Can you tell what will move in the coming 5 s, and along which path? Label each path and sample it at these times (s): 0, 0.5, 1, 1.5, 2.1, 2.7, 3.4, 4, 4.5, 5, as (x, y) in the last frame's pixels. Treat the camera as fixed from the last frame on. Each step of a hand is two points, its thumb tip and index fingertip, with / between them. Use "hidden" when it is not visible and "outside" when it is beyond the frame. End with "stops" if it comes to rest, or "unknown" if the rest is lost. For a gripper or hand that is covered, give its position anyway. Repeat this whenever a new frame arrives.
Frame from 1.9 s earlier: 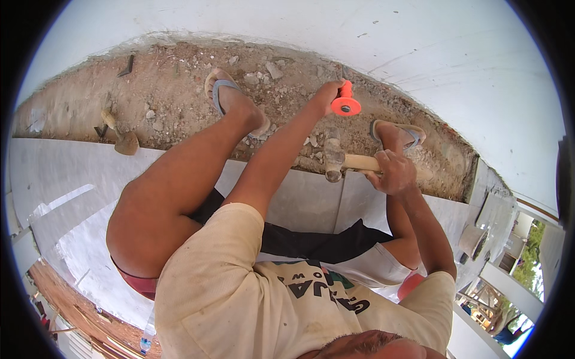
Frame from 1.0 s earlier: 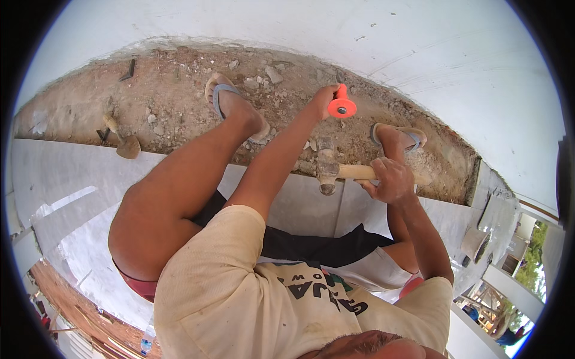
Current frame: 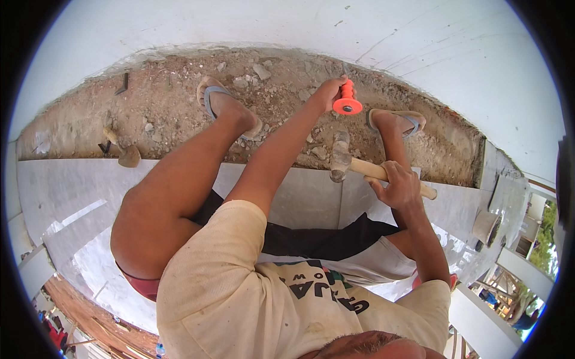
hammer with wooden handle: (367, 169) (359, 169) (368, 134) (367, 137) (360, 155) (344, 194) (374, 132) (371, 139) (376, 135) (371, 140)
right hand: (372, 181)/(385, 169) (368, 181)/(378, 164) (373, 153)/(381, 140) (371, 150)/(379, 137) (369, 167)/(378, 156) (361, 188)/(364, 172) (378, 152)/(388, 138) (380, 149)/(390, 138) (381, 153)/(391, 140) (377, 150)/(389, 138)

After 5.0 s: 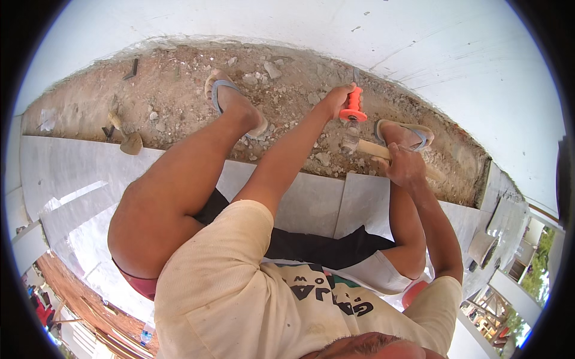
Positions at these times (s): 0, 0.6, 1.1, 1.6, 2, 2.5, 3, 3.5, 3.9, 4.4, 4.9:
hammer with wooden handle: (376, 151) (369, 158) (377, 154) (370, 167) (356, 175) (367, 151) (361, 171) (365, 157) (344, 200) (349, 189) (350, 189)
right hand: (381, 162)/(394, 151) (375, 170)/(388, 159) (383, 163)/(396, 155) (371, 179)/(386, 168) (370, 173)/(378, 159) (375, 162)/(385, 148) (370, 178)/(379, 163) (372, 169)/(382, 155) (359, 196)/(369, 179) (364, 181)/(375, 166) (363, 188)/(373, 172)

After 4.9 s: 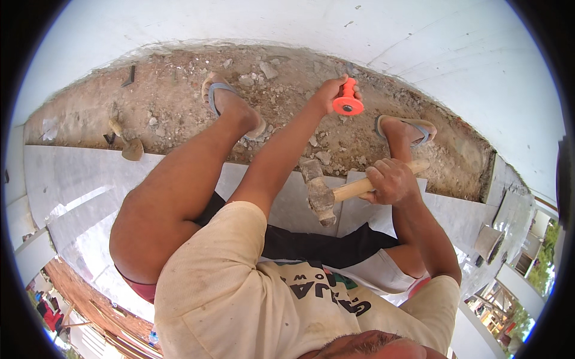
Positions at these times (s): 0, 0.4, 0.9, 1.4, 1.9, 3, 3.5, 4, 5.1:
chisel with orange grip and hand guard: (348, 96) (348, 95) (343, 99) (317, 123) (299, 133) (339, 119) (312, 83) (218, 56) (179, 73)
hammer with wooden handle: (352, 188) (357, 169) (371, 174) (357, 216) (357, 216) (365, 224) (347, 221) (300, 191) (176, 114)
left hand: (347, 75)/(357, 83) (344, 74)/(353, 82) (333, 79)/(342, 85) (313, 101)/(317, 108) (300, 111)/(302, 116) (333, 89)/(340, 99) (298, 58)/(306, 62) (203, 43)/(211, 43) (168, 60)/(179, 59)
right hand: (365, 187)/(375, 170) (367, 177)/(379, 160) (368, 183)/(380, 181) (348, 214)/(349, 217) (350, 214)/(349, 212) (360, 220)/(360, 219) (336, 223)/(338, 220) (291, 200)/(296, 198) (174, 133)/(187, 119)

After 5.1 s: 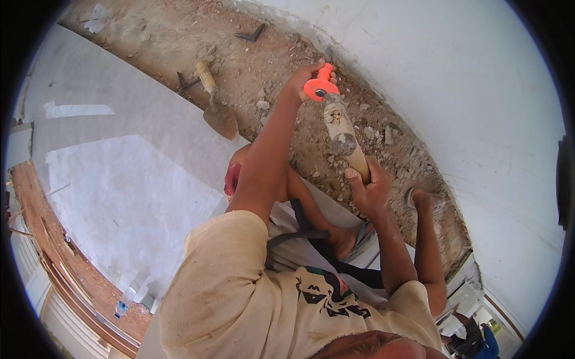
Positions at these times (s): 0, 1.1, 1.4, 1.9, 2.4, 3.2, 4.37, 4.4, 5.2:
chisel with orange grip and hand guard: (323, 81) (323, 75) (326, 74) (328, 74) (327, 73) (354, 107) (351, 109) stops
hammer with wooden handle: (352, 153) (336, 131) (337, 157) (337, 171) (333, 164) (358, 171) (338, 216) (341, 206) (344, 184)
left hand: (321, 60)/(331, 68) (323, 56)/(330, 62) (323, 53)/(331, 61) (325, 55)/(333, 62) (324, 53)/(333, 62) (352, 87)/(357, 93) stops
right hand: (347, 172)/(357, 163) (337, 144)/(353, 133) (337, 160)/(351, 146) (337, 167)/(351, 150) (333, 161)/(347, 143) (353, 186)/(361, 183) (346, 208)/(361, 191) (351, 194)/(365, 180) (348, 198)/(362, 184)

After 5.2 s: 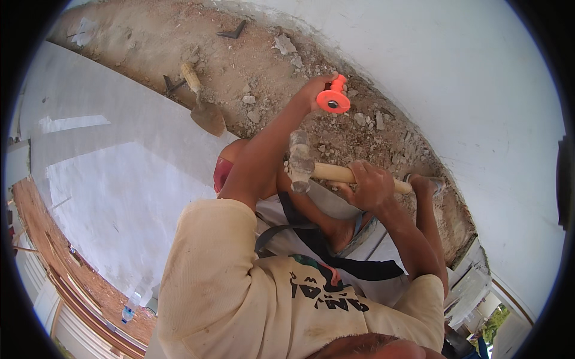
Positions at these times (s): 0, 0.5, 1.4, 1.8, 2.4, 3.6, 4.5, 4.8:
chisel with orange grip and hand guard: (335, 94) (335, 93) (337, 92) (343, 85) (344, 94) (349, 105) (350, 109) (349, 109)
hammer with wooden handle: (334, 172) (344, 165) (352, 145) (363, 134) (352, 168) (356, 187) (353, 187) (349, 213)
left hand: (336, 75)/(343, 84) (336, 76)/(343, 84) (337, 77)/(344, 84) (335, 66)/(343, 71) (338, 73)/(346, 78) (348, 80)/(359, 90) (353, 86)/(362, 95) (351, 86)/(360, 96)
right hand: (340, 187)/(353, 171) (344, 182)/(359, 166) (352, 158)/(369, 151) (360, 153)/(374, 144) (351, 181)/(365, 169) (352, 200)/(368, 182) (351, 200)/(366, 183) (349, 218)/(365, 197)

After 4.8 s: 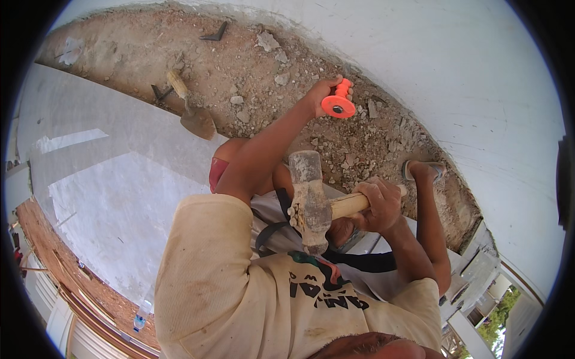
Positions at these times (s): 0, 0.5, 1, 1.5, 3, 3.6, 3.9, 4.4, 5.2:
hammer with wooden handle: (344, 206) (336, 193) (330, 201) (328, 201) (348, 161) (352, 174) (344, 180) (351, 156) (352, 159)
right hand: (344, 211)/(360, 188) (344, 200)/(357, 181) (343, 202)/(354, 181) (339, 203)/(352, 180) (354, 172)/(368, 154) (354, 190)/(366, 169) (347, 196)/(361, 174) (352, 170)/(368, 157) (356, 159)/(370, 146)

